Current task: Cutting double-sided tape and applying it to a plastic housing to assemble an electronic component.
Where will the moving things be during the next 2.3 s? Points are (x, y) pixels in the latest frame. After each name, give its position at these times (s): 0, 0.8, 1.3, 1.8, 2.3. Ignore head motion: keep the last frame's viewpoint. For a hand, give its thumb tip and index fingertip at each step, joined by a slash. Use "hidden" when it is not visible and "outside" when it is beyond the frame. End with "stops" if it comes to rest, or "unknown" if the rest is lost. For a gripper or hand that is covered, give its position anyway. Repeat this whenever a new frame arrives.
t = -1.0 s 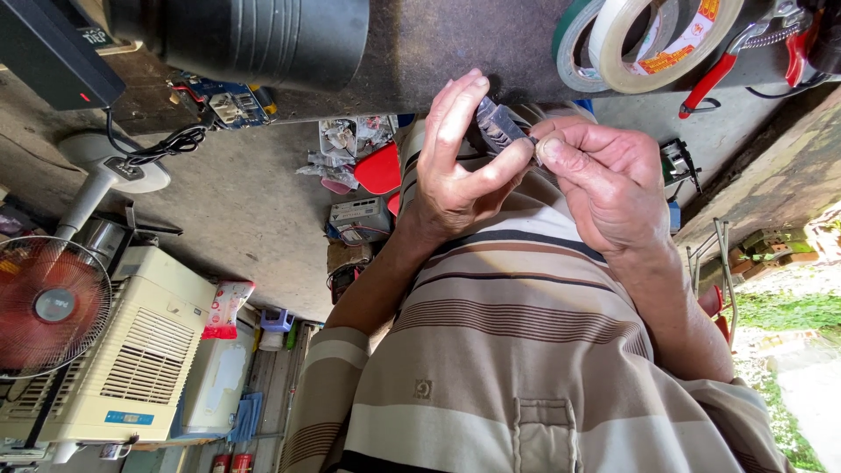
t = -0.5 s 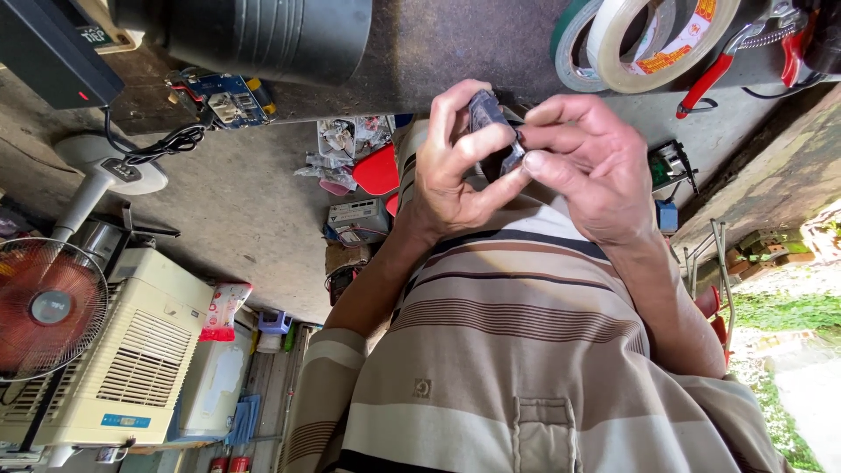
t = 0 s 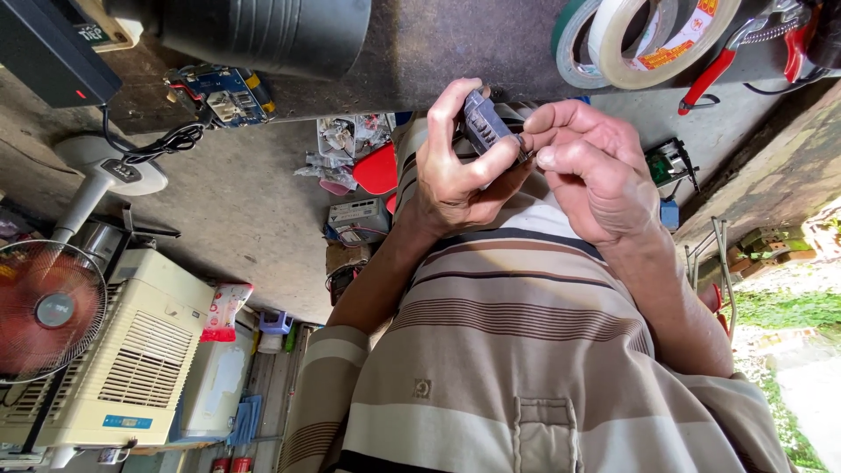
right hand: (545, 158)/(529, 126) (537, 157)/(546, 125) (535, 164)/(546, 128) (532, 161)/(525, 153) (537, 167)/(532, 163)

